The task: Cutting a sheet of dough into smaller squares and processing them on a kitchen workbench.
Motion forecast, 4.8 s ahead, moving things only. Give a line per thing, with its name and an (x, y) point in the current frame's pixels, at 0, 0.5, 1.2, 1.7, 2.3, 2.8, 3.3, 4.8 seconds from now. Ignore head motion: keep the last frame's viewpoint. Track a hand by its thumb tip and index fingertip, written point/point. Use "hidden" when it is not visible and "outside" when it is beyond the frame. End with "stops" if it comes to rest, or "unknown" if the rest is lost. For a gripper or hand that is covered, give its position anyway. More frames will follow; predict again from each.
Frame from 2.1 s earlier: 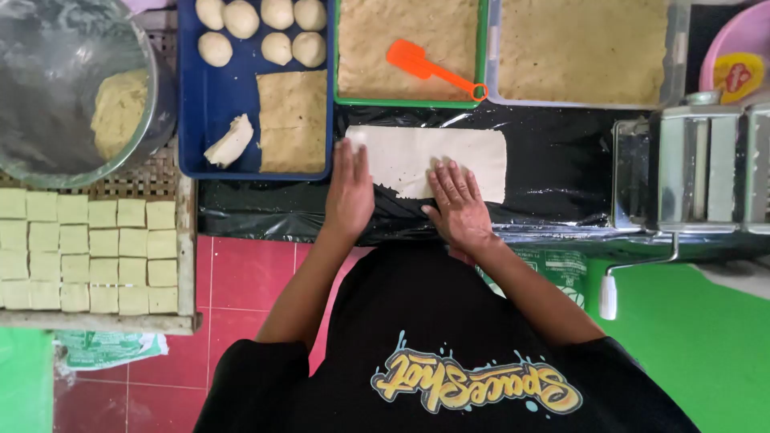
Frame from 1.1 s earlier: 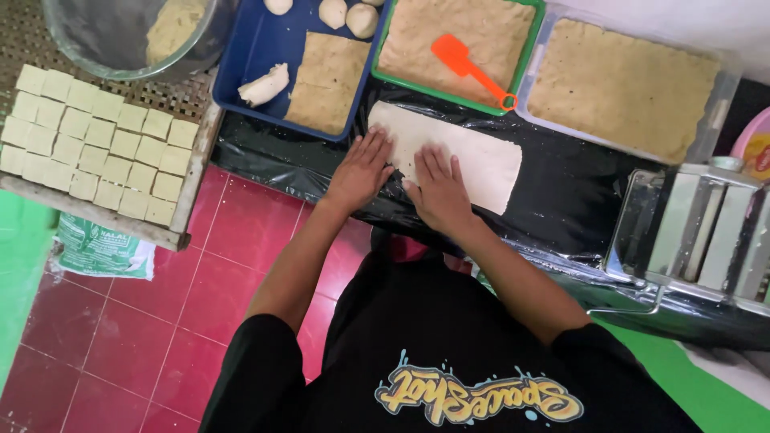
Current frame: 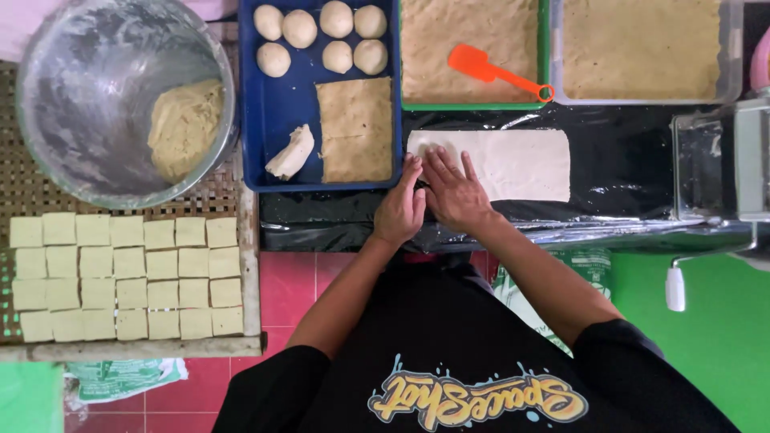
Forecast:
right hand: (422, 192)/(421, 160) (421, 169)/(418, 134) (476, 167)/(499, 135) (509, 165)/(535, 134) (445, 188)/(462, 153) (490, 159)/(500, 131) (680, 148)/(704, 130) (652, 174)/(647, 164)

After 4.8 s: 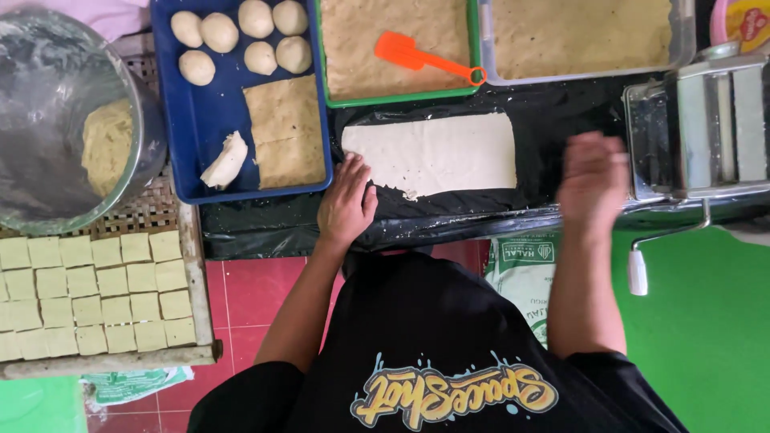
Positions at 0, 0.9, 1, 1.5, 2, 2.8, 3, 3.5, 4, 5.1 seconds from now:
left hand: (373, 185)/(369, 167) (374, 183)/(372, 165) (374, 183)/(372, 165) (376, 180)/(374, 162) (375, 181)/(372, 164) (380, 187)/(383, 172) (386, 193)/(391, 173) (386, 195)/(392, 170) (386, 195)/(393, 173) (384, 190)/(377, 167)
right hand: (614, 154)/(607, 144) (699, 142)/(695, 108) (697, 136)/(692, 108) (705, 183)/(699, 175) (543, 150)/(528, 155) (410, 183)/(407, 176) (403, 187)/(398, 183) (416, 191)/(412, 189) (395, 206)/(397, 180) (413, 188)/(415, 191)

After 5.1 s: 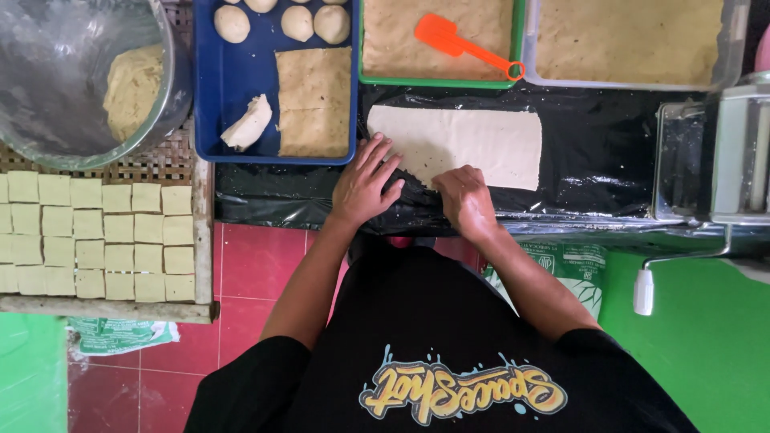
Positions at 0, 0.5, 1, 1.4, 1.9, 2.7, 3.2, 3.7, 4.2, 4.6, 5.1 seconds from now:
orange plastic spatula: (468, 48) (468, 48) (468, 48) (478, 45) (434, 138) (425, 146) (420, 144) (419, 146) (418, 146) (428, 147) (455, 147)
left hand: (406, 178)/(403, 154) (404, 183)/(404, 155) (398, 183)/(398, 163) (389, 180)/(393, 161) (382, 168)/(375, 143) (380, 174)/(376, 143) (379, 173)/(376, 144) (378, 173)/(375, 145) (377, 174)/(378, 147) (378, 173)/(382, 156) (380, 174)/(383, 156)
right hand: (435, 181)/(436, 184) (418, 188)/(422, 164) (464, 117)/(462, 103) (504, 61)/(486, 43) (445, 144)/(440, 139) (428, 150)/(427, 148) (415, 148)/(418, 149) (415, 151)/(417, 151) (413, 149)/(420, 154) (421, 150)/(432, 157) (451, 149)/(460, 158)

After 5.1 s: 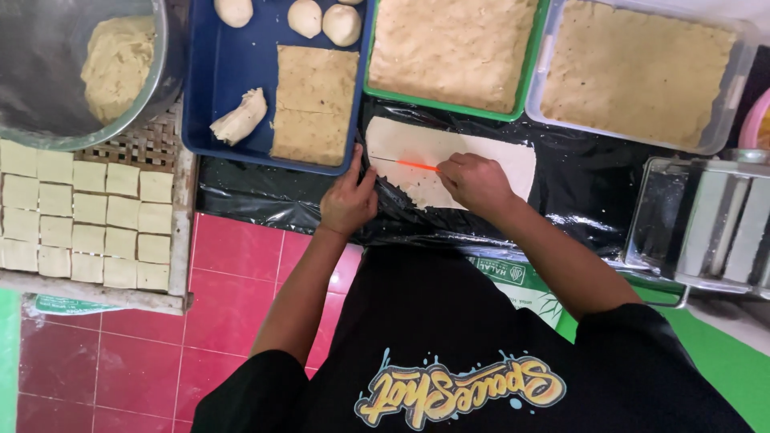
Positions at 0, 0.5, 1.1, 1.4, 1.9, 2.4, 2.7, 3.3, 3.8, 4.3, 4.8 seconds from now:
orange plastic spatula: (448, 171) (483, 177) (529, 184) (558, 190) (606, 200) (468, 141) (422, 132) (415, 130) (415, 130) (438, 134) (472, 143)
right hand: (442, 170)/(450, 179) (477, 175)/(479, 182) (522, 185)/(525, 188) (548, 191)/(548, 190) (600, 200)/(603, 207) (454, 144)/(460, 144) (412, 134)/(419, 135) (404, 132)/(413, 133) (404, 132)/(412, 135) (428, 135)/(438, 141) (461, 143)/(467, 146)

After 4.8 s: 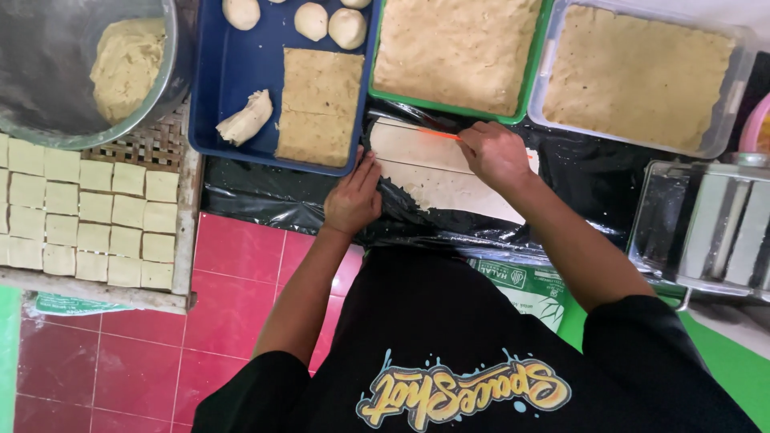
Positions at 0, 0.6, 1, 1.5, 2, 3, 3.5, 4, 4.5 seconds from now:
orange plastic spatula: (472, 141) (518, 151) (556, 159) (602, 163) (478, 204) (458, 210) (483, 213) (531, 222) (576, 225)
right hand: (461, 141)/(467, 144) (507, 152)/(511, 152) (543, 158)/(547, 157) (591, 161)/(592, 164) (464, 205)/(465, 200) (446, 206)/(449, 212) (473, 210)/(474, 214) (521, 218)/(521, 222) (566, 222)/(565, 232)

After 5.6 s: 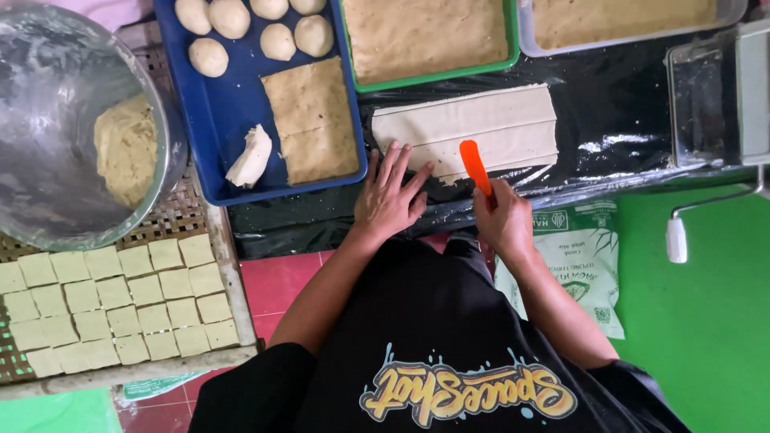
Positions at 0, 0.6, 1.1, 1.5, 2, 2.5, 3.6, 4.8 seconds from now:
orange plastic spatula: (485, 188) (517, 214) (523, 231) (522, 232) (521, 233) (521, 231) (478, 171) (476, 173)
left hand: (425, 190)/(433, 163) (418, 194)/(433, 167) (417, 195)/(431, 168) (421, 201)/(437, 174) (421, 196)/(435, 167) (416, 200)/(429, 172) (410, 186)/(417, 166) (410, 187)/(419, 168)
right hand: (475, 194)/(484, 188) (504, 216)/(513, 216) (512, 231)/(521, 233) (513, 232)/(519, 236) (513, 233)/(520, 236) (511, 233)/(519, 231) (468, 171)/(469, 171) (474, 170)/(466, 177)

